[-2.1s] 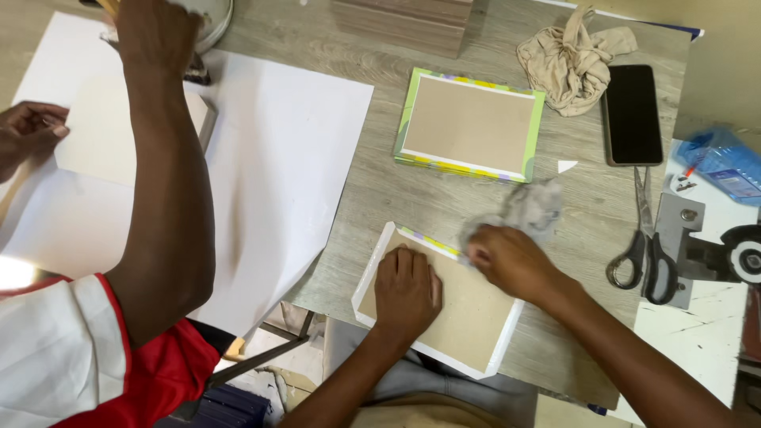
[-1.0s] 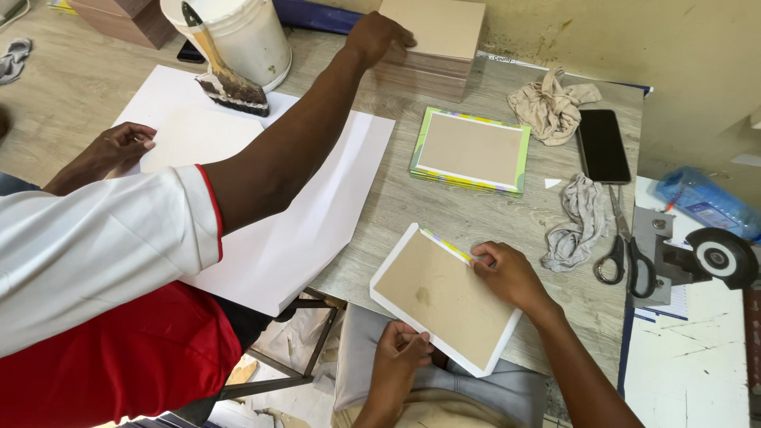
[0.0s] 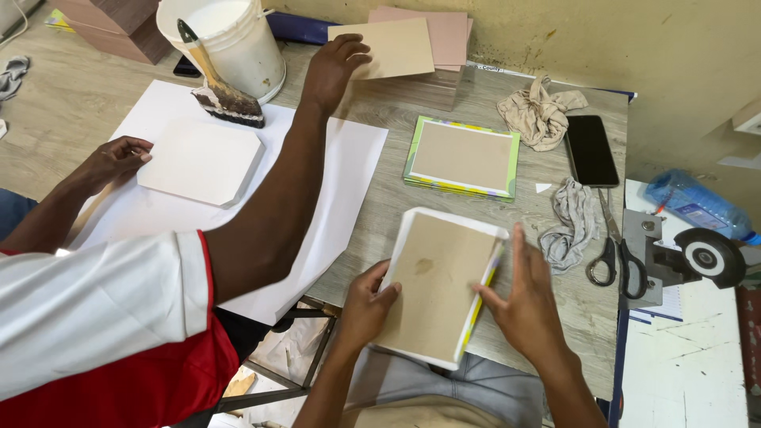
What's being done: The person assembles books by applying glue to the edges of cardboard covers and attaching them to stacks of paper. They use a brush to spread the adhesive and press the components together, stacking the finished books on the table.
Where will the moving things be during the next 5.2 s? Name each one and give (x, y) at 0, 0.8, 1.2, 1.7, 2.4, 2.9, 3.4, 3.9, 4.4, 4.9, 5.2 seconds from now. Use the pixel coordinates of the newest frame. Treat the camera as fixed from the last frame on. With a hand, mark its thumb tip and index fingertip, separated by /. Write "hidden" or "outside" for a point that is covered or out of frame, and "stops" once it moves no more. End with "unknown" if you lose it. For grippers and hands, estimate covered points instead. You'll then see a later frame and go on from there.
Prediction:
grey rag: (571, 225) (571, 225) (571, 225) (500, 221) (515, 221) (495, 225) (475, 219) (505, 218) (467, 204) (568, 237) (568, 237)
left hand: (398, 285)/(407, 262) (413, 239)/(421, 223) (458, 280)/(479, 250) (469, 281)/(480, 266) (470, 280)/(478, 269) (458, 272)/(454, 249) (450, 275)/(437, 250) (437, 268)/(431, 258) (430, 266)/(430, 260) (425, 262)/(428, 251) (420, 265)/(424, 256)
right hand: (474, 288)/(520, 224) (494, 273)/(495, 250) (485, 283)/(487, 264) (477, 255)/(475, 260) (484, 255)/(491, 262) (460, 255)/(465, 261) (447, 246)/(454, 251) (476, 256)/(480, 263) (423, 232)/(428, 237) (486, 247)/(496, 266) (417, 228)/(414, 222)

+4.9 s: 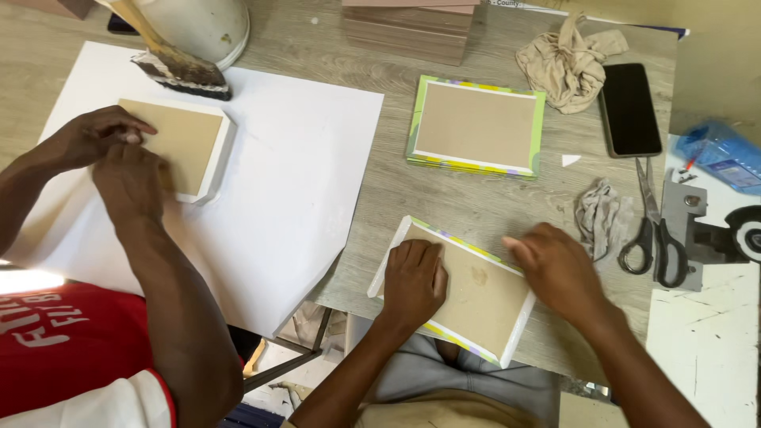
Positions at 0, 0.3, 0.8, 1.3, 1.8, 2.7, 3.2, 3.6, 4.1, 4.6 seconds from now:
cardboard cover wrapped in green patterned paper: (455, 291) (455, 298) (535, 351) (580, 394) (574, 369) (495, 335) (440, 365) (428, 380) (421, 357) (436, 283)
left hand: (437, 263)/(440, 249) (432, 266)/(435, 255) (475, 292)/(475, 285) (512, 320)/(512, 322) (525, 297)/(515, 309) (501, 303)/(508, 294) (505, 326)/(489, 327) (486, 292)/(483, 312) (457, 276)/(464, 300) (384, 214)/(398, 221)
right hand: (508, 244)/(519, 264) (426, 224)/(422, 214) (485, 286)/(474, 292) (519, 315)/(507, 318) (542, 316)/(521, 315) (553, 319)/(553, 251) (521, 320)/(521, 320) (503, 319)/(491, 302) (468, 275)/(473, 275) (513, 220)/(491, 225)

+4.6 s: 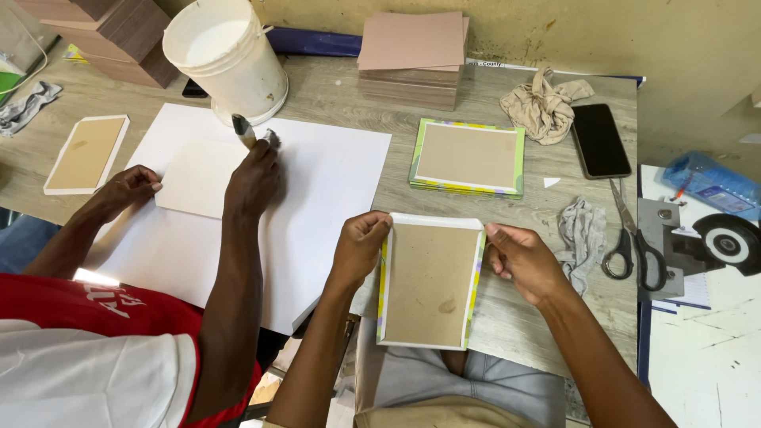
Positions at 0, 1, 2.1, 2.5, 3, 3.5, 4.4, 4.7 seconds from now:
cardboard cover wrapped in green patterned paper: (429, 282) (444, 289) (420, 293) (414, 285) (412, 286) (412, 291) (409, 296) (418, 294)
grey rag: (580, 241) (580, 241) (479, 200) (488, 202) (498, 222) (478, 198) (549, 243) (549, 243)
left hand: (385, 223)/(397, 229) (442, 252)/(451, 221) (433, 261)/(440, 252) (422, 254)/(435, 250) (412, 253)/(430, 250) (410, 260)/(431, 251) (420, 246)/(413, 232) (422, 244)/(414, 236)
right hand: (492, 227)/(476, 234) (469, 244)/(475, 227) (433, 226)/(434, 221) (456, 252)/(463, 256) (483, 288)/(481, 292) (444, 239)/(445, 243) (443, 265)/(433, 267) (448, 237)/(438, 231)

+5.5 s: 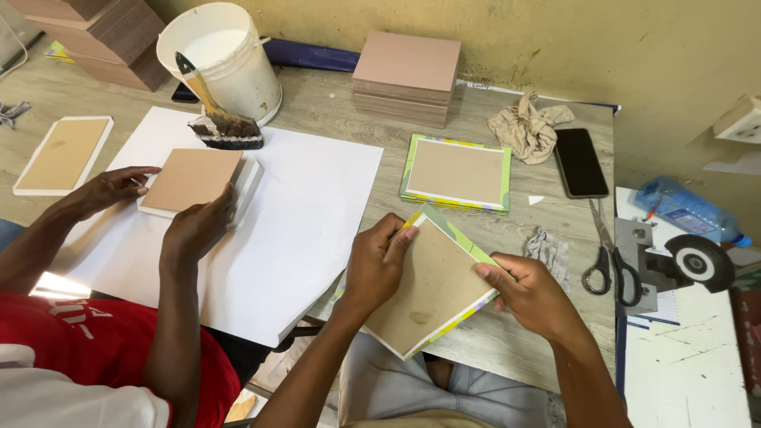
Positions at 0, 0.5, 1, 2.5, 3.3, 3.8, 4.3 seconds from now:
cardboard cover wrapped in green patterned paper: (423, 282) (438, 295) (426, 297) (429, 369) (449, 343) (481, 389) (485, 388)
left hand: (408, 226)/(408, 243) (402, 225)/(418, 257) (354, 256)/(342, 226) (441, 309)/(439, 332) (395, 276)/(389, 306) (476, 322)/(469, 335) (472, 331)/(479, 323)
right hand: (477, 265)/(490, 296) (506, 258)/(493, 272) (487, 314)/(491, 330) (456, 338)/(442, 317) (490, 316)/(513, 348) (475, 340)/(501, 361) (485, 332)/(489, 355)

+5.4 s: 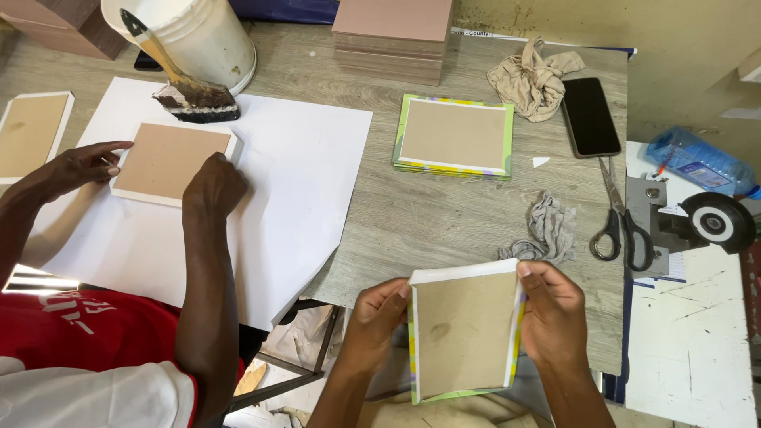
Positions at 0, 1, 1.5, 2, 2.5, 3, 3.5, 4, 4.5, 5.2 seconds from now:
cardboard cover wrapped in green patterned paper: (464, 332) (433, 272) (436, 272) (415, 299) (414, 298) (413, 298) (413, 299) (413, 299) (411, 282) (433, 317)
grey rag: (545, 231) (545, 231) (545, 231) (545, 231) (507, 226) (506, 222) (504, 222) (559, 271) stops
left hand: (409, 287)/(422, 307) (420, 233)/(411, 208) (432, 231)/(443, 201) (430, 265)/(453, 253) (433, 268)/(439, 263) (424, 268)/(431, 269) (424, 271)/(431, 271) (329, 328)/(339, 327) (369, 334)/(380, 330) (357, 295)/(361, 318)
right hand: (524, 268)/(514, 271) (475, 217)/(469, 213) (439, 239)/(457, 213) (496, 242)/(508, 229) (473, 269)/(467, 273) (458, 264)/(456, 266) (462, 264)/(456, 266) (523, 270)/(536, 250) (475, 279)/(482, 299) (506, 337)/(494, 344)

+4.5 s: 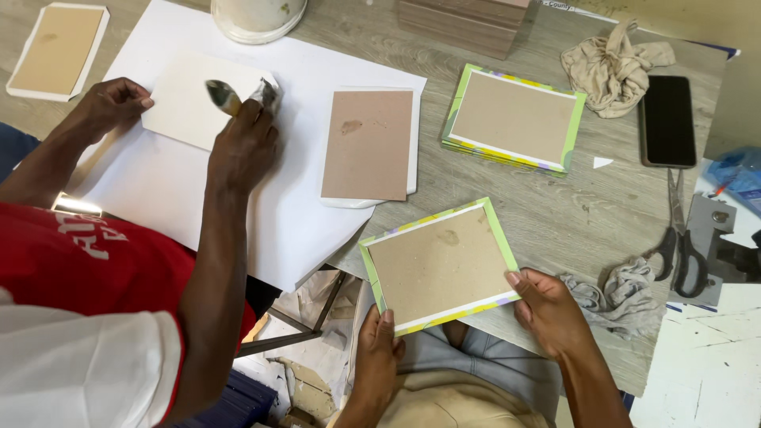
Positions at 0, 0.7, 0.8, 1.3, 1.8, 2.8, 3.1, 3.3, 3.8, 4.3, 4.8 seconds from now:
cardboard cover wrapped in green patterned paper: (440, 266) (460, 305) (465, 330) (473, 329) (442, 288) (466, 306) (458, 307) (478, 256) (519, 103) stops
left hand: (390, 310)/(400, 309) (387, 272)/(387, 295) (402, 276)/(394, 302) (390, 275)/(385, 309) (353, 251)/(378, 267) (379, 294)/(384, 315) (359, 277)/(376, 272) (374, 258)/(383, 245) (470, 128)/(441, 98) (461, 149)/(446, 118) (462, 148)/(449, 120)
right hand: (509, 274)/(512, 296) (532, 338)/(516, 342) (537, 315)/(517, 298) (573, 271)/(574, 314) (519, 312)/(528, 355) (538, 275)/(547, 304) (528, 302)/(514, 309) (568, 263)/(546, 256) (577, 149)/(553, 135) (548, 158)/(576, 127) (535, 159)/(570, 128)

